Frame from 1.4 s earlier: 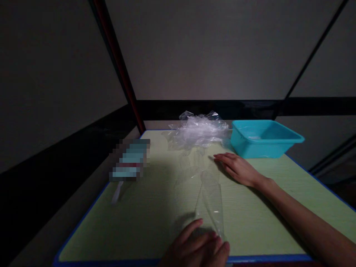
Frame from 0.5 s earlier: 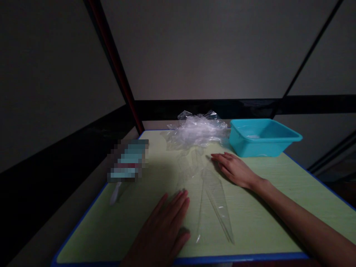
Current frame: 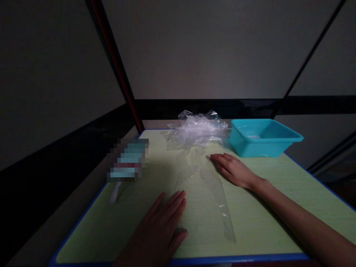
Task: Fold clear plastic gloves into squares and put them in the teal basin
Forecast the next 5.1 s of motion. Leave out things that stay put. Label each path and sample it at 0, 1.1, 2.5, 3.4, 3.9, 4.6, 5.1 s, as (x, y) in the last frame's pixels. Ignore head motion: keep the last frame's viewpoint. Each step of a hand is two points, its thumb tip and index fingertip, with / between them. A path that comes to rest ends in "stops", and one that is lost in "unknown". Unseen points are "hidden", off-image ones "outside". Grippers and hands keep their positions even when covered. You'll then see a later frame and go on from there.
clear plastic glove: (200, 189) (199, 189) (199, 185) (198, 187) (199, 181) (199, 188) (199, 189)
left hand: (182, 231)/(189, 203) (229, 259)/(229, 212) (250, 243)/(248, 210) unknown
right hand: (218, 166)/(210, 157) (207, 183)/(196, 167) (210, 175)/(204, 157) (210, 174)/(203, 157) (213, 176)/(206, 156) (212, 184)/(205, 158) (213, 185)/(204, 159)

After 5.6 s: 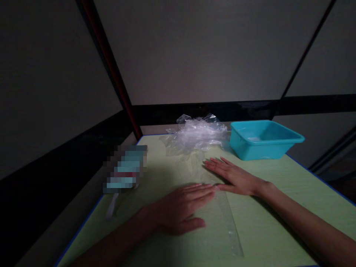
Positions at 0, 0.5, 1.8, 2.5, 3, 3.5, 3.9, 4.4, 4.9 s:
left hand: (207, 228)/(218, 196) (199, 213)/(202, 180) outside/(242, 221) (237, 261)/(250, 233) (198, 192)/(203, 174) (196, 190)/(203, 171) (197, 197)/(209, 177) (200, 205)/(214, 188) (224, 266)/(241, 238)

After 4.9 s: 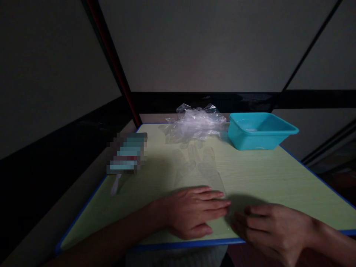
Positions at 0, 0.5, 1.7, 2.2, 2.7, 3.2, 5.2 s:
left hand: (213, 234)/(230, 214) (214, 245)/(230, 224) (212, 242)/(230, 221) (213, 242)/(229, 218) (214, 248)/(231, 212) (213, 249)/(231, 224) (193, 203)/(209, 193)
right hand: (252, 248)/(240, 244) (253, 252)/(237, 243) (260, 247)/(242, 243) (250, 248)/(249, 249) (248, 225)/(234, 222) (252, 248)/(240, 246) (238, 186)/(237, 193)

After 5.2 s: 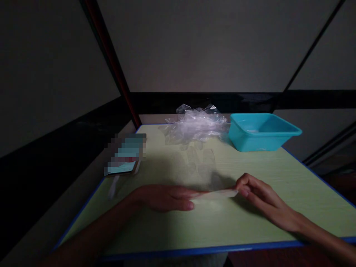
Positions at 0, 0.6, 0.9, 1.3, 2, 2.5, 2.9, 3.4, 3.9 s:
clear plastic glove: (203, 185) (204, 194) (205, 187) (200, 178) (196, 174) stops
left hand: (193, 208)/(210, 197) (207, 241)/(229, 221) (200, 204)/(223, 196) (190, 165)/(205, 165) (187, 155)/(195, 154) (190, 157)/(193, 152) (188, 156)/(191, 150) (187, 154)/(190, 147) (186, 156)/(184, 140)
right hand: (240, 190)/(239, 197) (255, 213)/(254, 222) (240, 182)/(240, 188) (216, 156)/(219, 159) (211, 155)/(214, 156) (211, 152)/(213, 155) (209, 158)/(212, 149) (211, 164)/(211, 150) (213, 162)/(212, 150)

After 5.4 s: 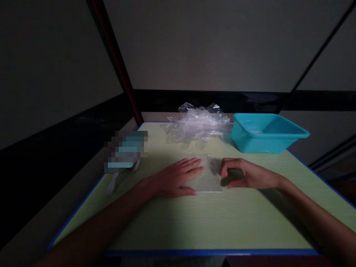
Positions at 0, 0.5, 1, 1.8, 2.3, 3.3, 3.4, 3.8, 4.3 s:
left hand: (197, 197)/(206, 169) (196, 195)/(207, 171) (196, 196)/(207, 171) (204, 184)/(217, 173) (204, 186)/(217, 175) (211, 206)/(226, 188) (210, 206)/(227, 191) (198, 183)/(210, 168) (198, 204)/(198, 176)
right hand: (227, 187)/(223, 180) (224, 160)/(222, 164) (226, 153)/(222, 156) (227, 154)/(222, 164) (231, 159)/(224, 173) (232, 160)/(221, 169) (232, 160)/(221, 168) (220, 157)/(219, 159) (198, 214)/(192, 173)

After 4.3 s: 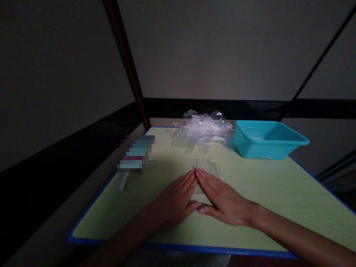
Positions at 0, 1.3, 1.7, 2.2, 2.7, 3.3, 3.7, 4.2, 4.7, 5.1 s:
left hand: (200, 205)/(201, 179) (177, 211)/(187, 190) (179, 208)/(188, 193) (192, 208)/(202, 181) (193, 213)/(205, 181) (193, 207)/(208, 186) (194, 209)/(208, 184) (194, 210)/(209, 184) (195, 211)/(209, 184) (193, 198)/(207, 183)
right hand: (200, 214)/(195, 175) (225, 204)/(216, 196) (227, 200)/(226, 203) (225, 191)/(224, 195) (225, 184)/(224, 188) (228, 196)/(216, 188) (224, 199)/(206, 181) (223, 198)/(205, 185) (221, 191)/(205, 184) (220, 188)/(205, 181)

